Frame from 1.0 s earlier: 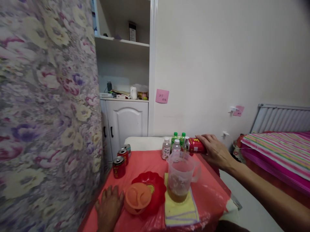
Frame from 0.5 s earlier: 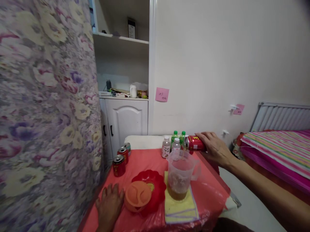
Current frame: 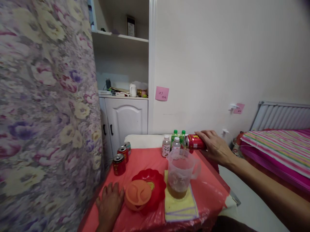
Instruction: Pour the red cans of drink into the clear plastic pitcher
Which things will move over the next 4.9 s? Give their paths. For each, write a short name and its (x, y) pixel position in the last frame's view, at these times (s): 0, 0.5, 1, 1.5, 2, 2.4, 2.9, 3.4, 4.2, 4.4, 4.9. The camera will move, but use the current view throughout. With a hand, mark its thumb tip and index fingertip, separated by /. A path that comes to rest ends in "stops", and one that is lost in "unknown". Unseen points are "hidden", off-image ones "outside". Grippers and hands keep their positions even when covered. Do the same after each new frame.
red drink can: (195, 141) (195, 142) (195, 142) (195, 142) (195, 142) (195, 142) (194, 143) (194, 143) (188, 148) (185, 151) (184, 151)
right hand: (203, 145)/(194, 133) (204, 145)/(193, 134) (203, 144)/(193, 134) (202, 144)/(194, 134) (202, 143)/(194, 134) (202, 143)/(194, 133) (201, 143)/(192, 133) (200, 143)/(191, 134) (194, 145)/(184, 140) (191, 147)/(180, 143) (188, 148)/(179, 145)

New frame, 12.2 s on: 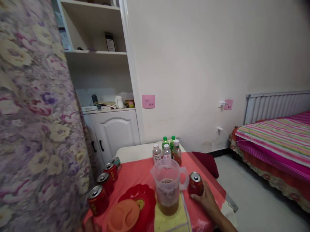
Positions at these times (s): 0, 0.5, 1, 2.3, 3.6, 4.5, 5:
red drink can: (196, 184) (195, 187) (196, 187) (194, 164) (183, 165) stops
right hand: (192, 193)/(196, 179) (193, 195)/(196, 181) (193, 197)/(195, 182) (194, 173)/(193, 155) (194, 168)/(182, 155) (193, 164)/(181, 153) (192, 164)/(180, 153)

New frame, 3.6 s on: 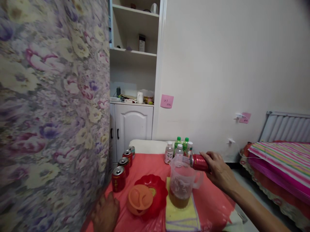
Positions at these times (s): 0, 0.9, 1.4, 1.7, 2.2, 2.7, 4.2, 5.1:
red drink can: (200, 162) (199, 161) (199, 160) (199, 159) (199, 159) (199, 157) (195, 155) (188, 160)
right hand: (210, 167)/(200, 154) (210, 164)/(199, 151) (209, 163)/(199, 151) (209, 161)/(200, 150) (209, 160)/(199, 150) (210, 158)/(199, 148) (205, 152)/(192, 146) (192, 155)/(183, 153)

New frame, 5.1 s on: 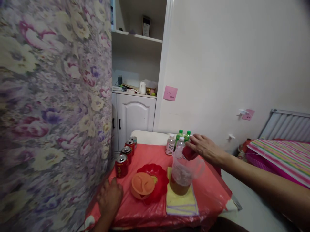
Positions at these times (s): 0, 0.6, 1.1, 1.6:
right hand: (195, 147)/(186, 144) (200, 148)/(188, 143) (200, 150)/(190, 144) (202, 150)/(193, 144)

